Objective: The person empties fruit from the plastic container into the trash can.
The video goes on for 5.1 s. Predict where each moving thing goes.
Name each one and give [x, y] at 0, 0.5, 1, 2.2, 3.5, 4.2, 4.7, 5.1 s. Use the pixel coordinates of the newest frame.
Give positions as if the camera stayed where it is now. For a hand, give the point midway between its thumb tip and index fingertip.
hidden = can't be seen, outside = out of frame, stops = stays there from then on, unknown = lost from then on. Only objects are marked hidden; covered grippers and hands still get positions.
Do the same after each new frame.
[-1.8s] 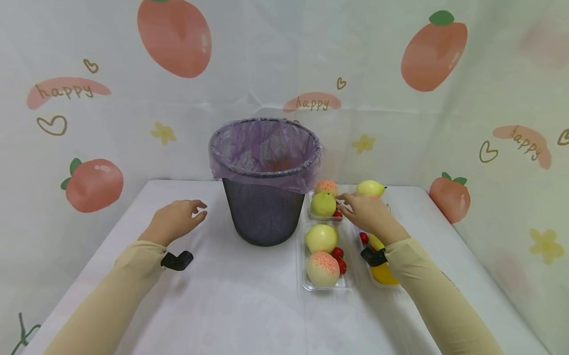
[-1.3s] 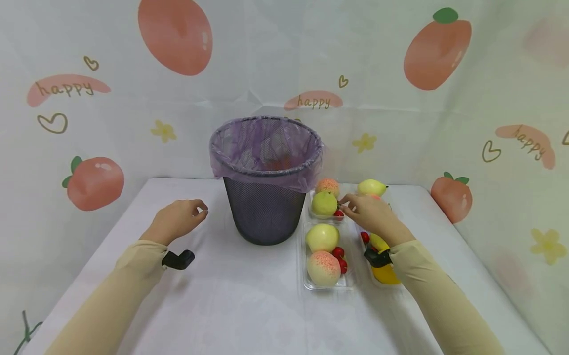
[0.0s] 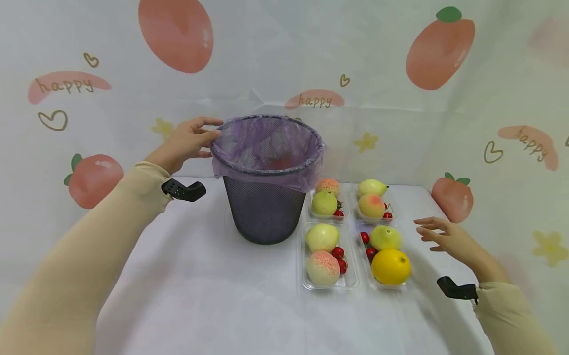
right hand: [416, 227] [411, 242] [406, 248] [405, 247] [405, 244] [405, 244] [406, 246] [408, 248]

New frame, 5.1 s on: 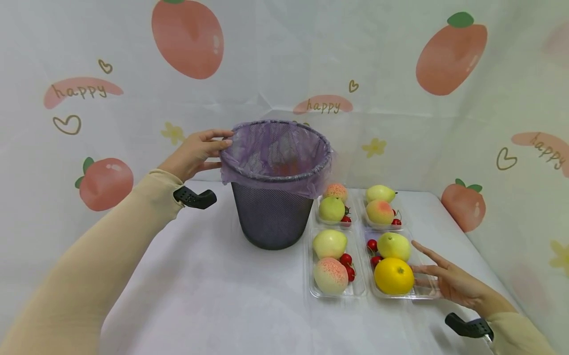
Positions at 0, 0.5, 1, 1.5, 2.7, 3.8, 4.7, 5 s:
clear plastic container: [399, 266] [405, 257] [400, 230] [397, 193] [353, 114] [324, 115] [319, 113] [317, 113]
orange: [394, 276] [402, 263] [399, 237] [395, 197] [346, 119] [313, 126] [305, 129] [303, 131]
pale green pear: [394, 247] [402, 234] [400, 208] [400, 170] [365, 95] [332, 95] [318, 94] [313, 95]
bunch of red cherries: [374, 253] [380, 240] [377, 215] [374, 179] [337, 98] [308, 102] hidden hidden
right hand: [418, 255] [428, 246] [427, 217] [427, 181] [385, 100] [349, 93] [333, 92] [327, 93]

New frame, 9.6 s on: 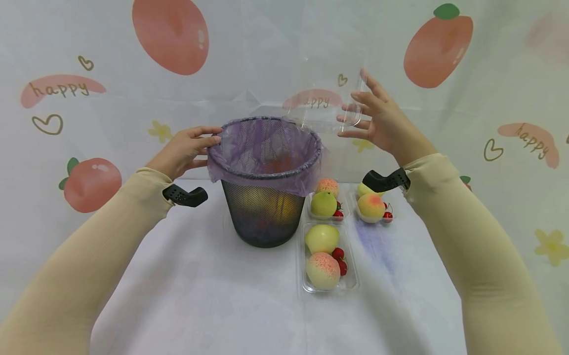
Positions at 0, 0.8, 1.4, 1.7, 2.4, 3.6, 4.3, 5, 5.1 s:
clear plastic container: [329, 97] [363, 126] [388, 170] [390, 194] [397, 245] [401, 259] [400, 261] stops
right hand: [356, 77] [388, 110] [414, 156] [416, 185] [417, 234] [414, 247] [419, 250] [419, 257] [419, 257]

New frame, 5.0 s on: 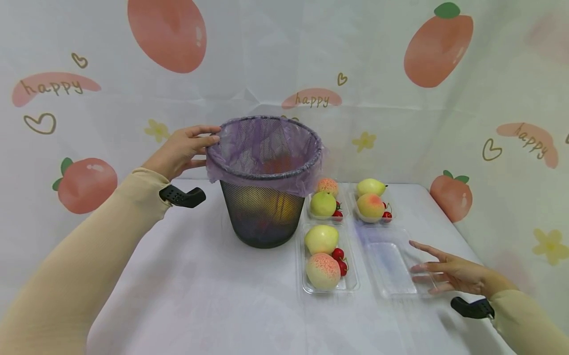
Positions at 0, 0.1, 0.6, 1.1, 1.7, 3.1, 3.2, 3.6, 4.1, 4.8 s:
right hand: [419, 257] [419, 257] [419, 258] [417, 259] [427, 249] [346, 247] [345, 249] [344, 250] [343, 244] [343, 244]

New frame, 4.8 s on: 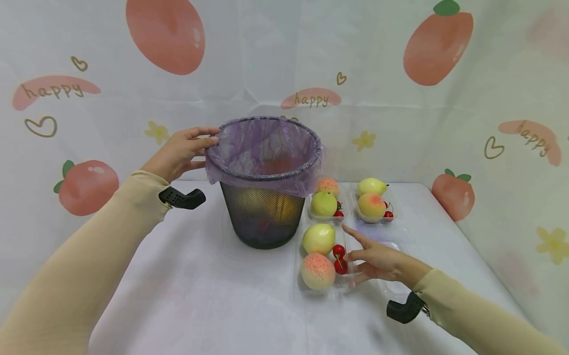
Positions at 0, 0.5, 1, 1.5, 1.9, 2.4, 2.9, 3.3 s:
clear plastic container: [325, 257] [338, 251] [359, 235] [375, 210] [380, 183] [362, 129] [330, 112] [315, 106]
pale yellow lemon: [319, 239] [329, 231] [347, 210] [364, 186] [369, 158] [359, 105] [332, 89] [318, 84]
pink speckled peach: [317, 272] [329, 265] [346, 246] [362, 224] [364, 195] [347, 141] [319, 125] [303, 123]
bunch of red cherries: [340, 259] [352, 252] [371, 235] [388, 214] [395, 188] [381, 136] [351, 115] [334, 107]
right hand: [343, 244] [357, 237] [379, 216] [398, 193] [405, 163] [394, 106] [360, 86] [340, 78]

